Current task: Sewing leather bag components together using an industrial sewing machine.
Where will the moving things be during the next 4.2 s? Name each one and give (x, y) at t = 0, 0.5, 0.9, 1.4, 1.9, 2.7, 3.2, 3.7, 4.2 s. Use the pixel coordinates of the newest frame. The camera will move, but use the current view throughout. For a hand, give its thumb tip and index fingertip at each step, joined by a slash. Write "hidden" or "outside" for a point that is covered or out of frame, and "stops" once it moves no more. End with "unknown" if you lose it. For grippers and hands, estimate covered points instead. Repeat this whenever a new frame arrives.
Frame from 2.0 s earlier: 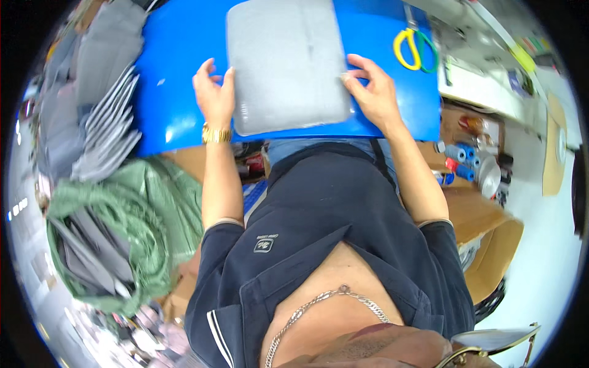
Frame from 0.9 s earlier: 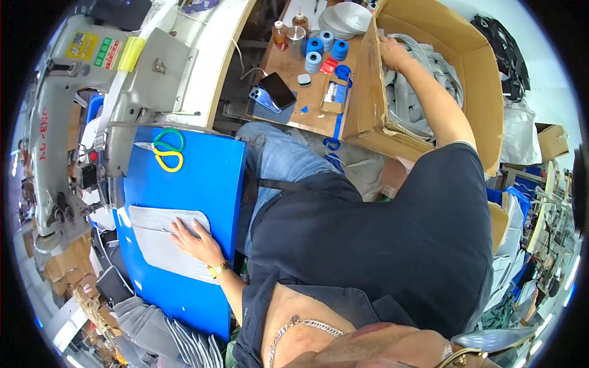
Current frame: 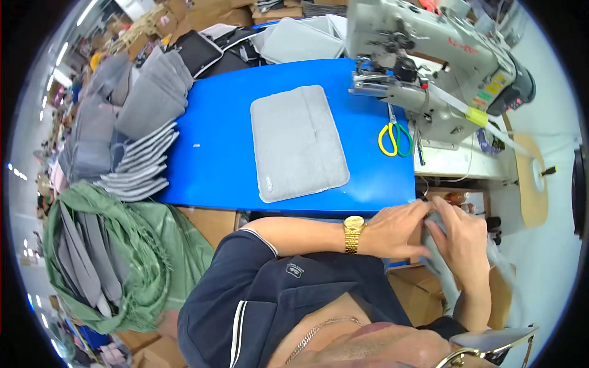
gray zippered gusset loop: (444, 262) (382, 161) (397, 219) (333, 194) (337, 171) (315, 168) (311, 171) (238, 145) (232, 143)
left hand: (422, 244)/(431, 215) (333, 158)/(330, 127) (339, 222)/(333, 233) (250, 136)/(276, 138) (289, 176)/(294, 174) (248, 160)/(266, 156) (248, 161)/(261, 157) (202, 120)/(197, 108) (262, 117)/(275, 113)
right hand: (432, 226)/(438, 202) (462, 158)/(461, 137) (487, 177)/(486, 171) (417, 199)/(401, 215) (437, 167)/(415, 168) (406, 181)/(390, 180) (402, 182)/(384, 178) (391, 181)/(382, 174) (328, 172)/(327, 148)

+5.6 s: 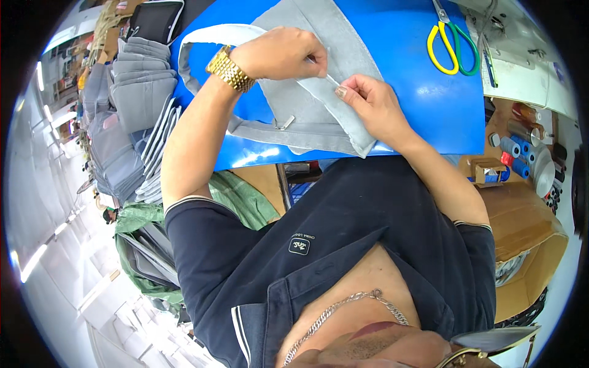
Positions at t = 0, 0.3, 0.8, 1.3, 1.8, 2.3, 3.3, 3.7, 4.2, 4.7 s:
gray rectangular bag panel: (308, 83) (309, 78) (297, 80) (328, 81) (325, 93) (326, 96) (335, 87) (352, 45) (358, 44) (369, 31)
gray zippered gusset loop: (281, 97) (284, 85) (273, 75) (301, 78) (295, 85) (293, 86) (304, 71) (335, 28) (346, 20) (350, 7)
left hand: (322, 70)/(315, 69) (325, 57)/(323, 52) (308, 43)/(307, 40) (334, 30)/(332, 28) (330, 51)/(318, 40) (329, 54)/(325, 42) (327, 22)/(323, 16) outside outside (361, 26)/outside
right hand: (340, 92)/(344, 95) (349, 71)/(358, 66) (328, 63)/(337, 67) (371, 61)/(385, 58) (366, 81)/(381, 83) (366, 85)/(384, 87) (375, 67)/(382, 70) (391, 9)/(397, 21) outside/(391, 5) (401, 6)/outside

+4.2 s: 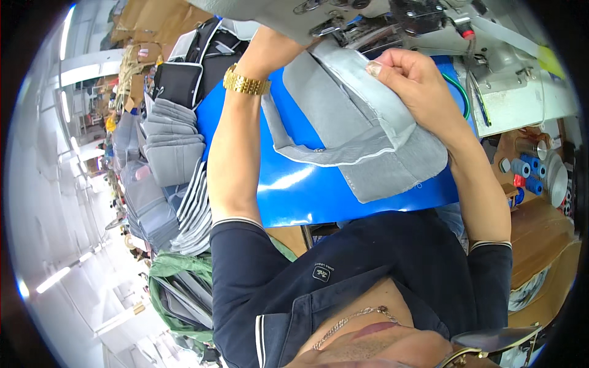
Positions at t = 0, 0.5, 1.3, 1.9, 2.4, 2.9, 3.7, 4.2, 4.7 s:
gray rectangular bag panel: (354, 124) (360, 116) (327, 97) (316, 83) (308, 67) (300, 68) (309, 116) (342, 132) (318, 110)
gray zippered gusset loop: (341, 106) (340, 98) (341, 99) (336, 91) (328, 91) (329, 97) (339, 128) (346, 132) (338, 120)
left hand: (317, 27)/(327, 6) (353, 112)/(366, 82) (359, 100)/(351, 65) (356, 92)/(347, 53) (366, 106)/(350, 68) (365, 100)/(354, 65) (362, 113)/(353, 81) (360, 106)/(355, 78) (365, 161)/(370, 136)
right hand: (371, 70)/(376, 83) (383, 87)/(370, 76) (364, 73)/(360, 68) (361, 76)/(372, 83) (352, 74)/(361, 84) (340, 88)/(348, 93) (355, 91)/(370, 101) (368, 95)/(396, 105) (381, 158)/(414, 154)

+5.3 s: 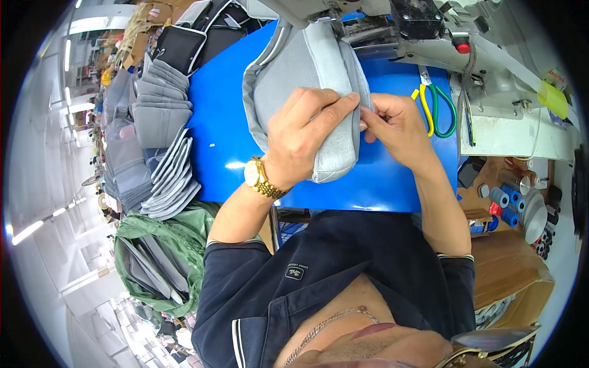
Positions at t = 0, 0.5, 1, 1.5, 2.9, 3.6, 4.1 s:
gray rectangular bag panel: (290, 83) (287, 58) (288, 87) (310, 148) (339, 124) (323, 78) (309, 64)
gray zippered gusset loop: (322, 92) (318, 78) (320, 98) (321, 125) (340, 120) (327, 88) (335, 83)
left hand: (339, 132)/(353, 99) (340, 100)/(346, 74) (344, 98)/(347, 65) (344, 95)/(348, 67) (349, 156)/(359, 128) (334, 84)/(349, 51) (335, 114)/(353, 92)
right hand: (355, 110)/(357, 126) (337, 82)/(346, 87) (338, 69)/(341, 81) (339, 86)/(350, 96) (365, 156)/(386, 165) (350, 75)/(373, 85) (347, 107)/(348, 115)

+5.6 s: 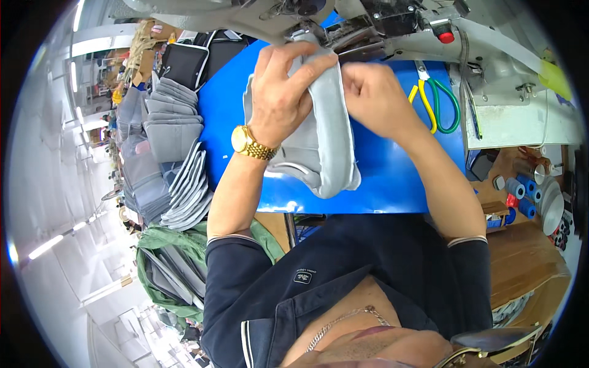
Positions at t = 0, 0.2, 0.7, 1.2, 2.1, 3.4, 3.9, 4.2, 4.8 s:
gray rectangular bag panel: (302, 143) (307, 148) (296, 96) (306, 99) (276, 64) (262, 79) (268, 74) (274, 80) (302, 161)
gray zippered gusset loop: (324, 120) (331, 126) (328, 110) (318, 104) (312, 81) (293, 86) (300, 73) (304, 72) (321, 141)
left hand: (310, 79)/(335, 59) (319, 84)/(336, 66) (333, 112)/(345, 93) (327, 95)/(324, 71) (308, 83)/(330, 66) (321, 95)/(296, 66) (317, 94)/(322, 75) (326, 90)/(328, 72) (320, 73)/(317, 81)
right hand: (334, 89)/(347, 96) (337, 96)/(357, 104) (351, 128)/(374, 137) (345, 118)/(365, 131) (346, 85)/(355, 100) (309, 91)/(323, 94) (316, 88)/(336, 104) (320, 89)/(329, 104) (335, 82)/(343, 100)

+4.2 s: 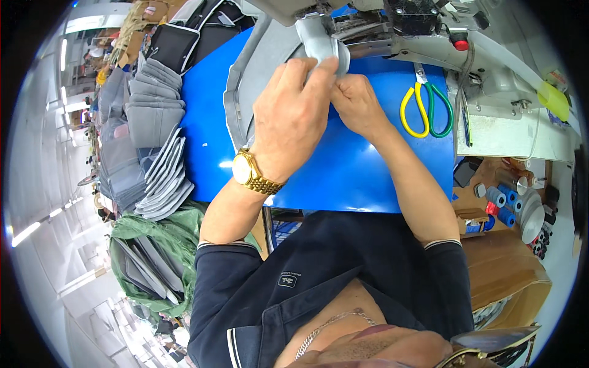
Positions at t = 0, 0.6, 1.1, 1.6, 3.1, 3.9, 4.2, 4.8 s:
gray rectangular bag panel: (271, 64) (291, 153) (311, 162) (321, 151) (300, 86) (294, 60) (292, 58) (266, 64)
gray zippered gusset loop: (304, 60) (314, 133) (338, 147) (350, 137) (336, 88) (314, 55) (313, 51) (284, 58)
left hand: (327, 80)/(332, 62) (323, 62)/(316, 71) (324, 56)/(328, 70) (321, 38)/(323, 56) (328, 57)/(327, 71) (346, 40)/(339, 41) (346, 40)/(337, 44) (318, 65)/(326, 42)
right hand: (318, 80)/(323, 96) (335, 74)/(340, 93) (346, 73)/(356, 86) (354, 65)/(360, 86) (350, 61)/(352, 75) unknown

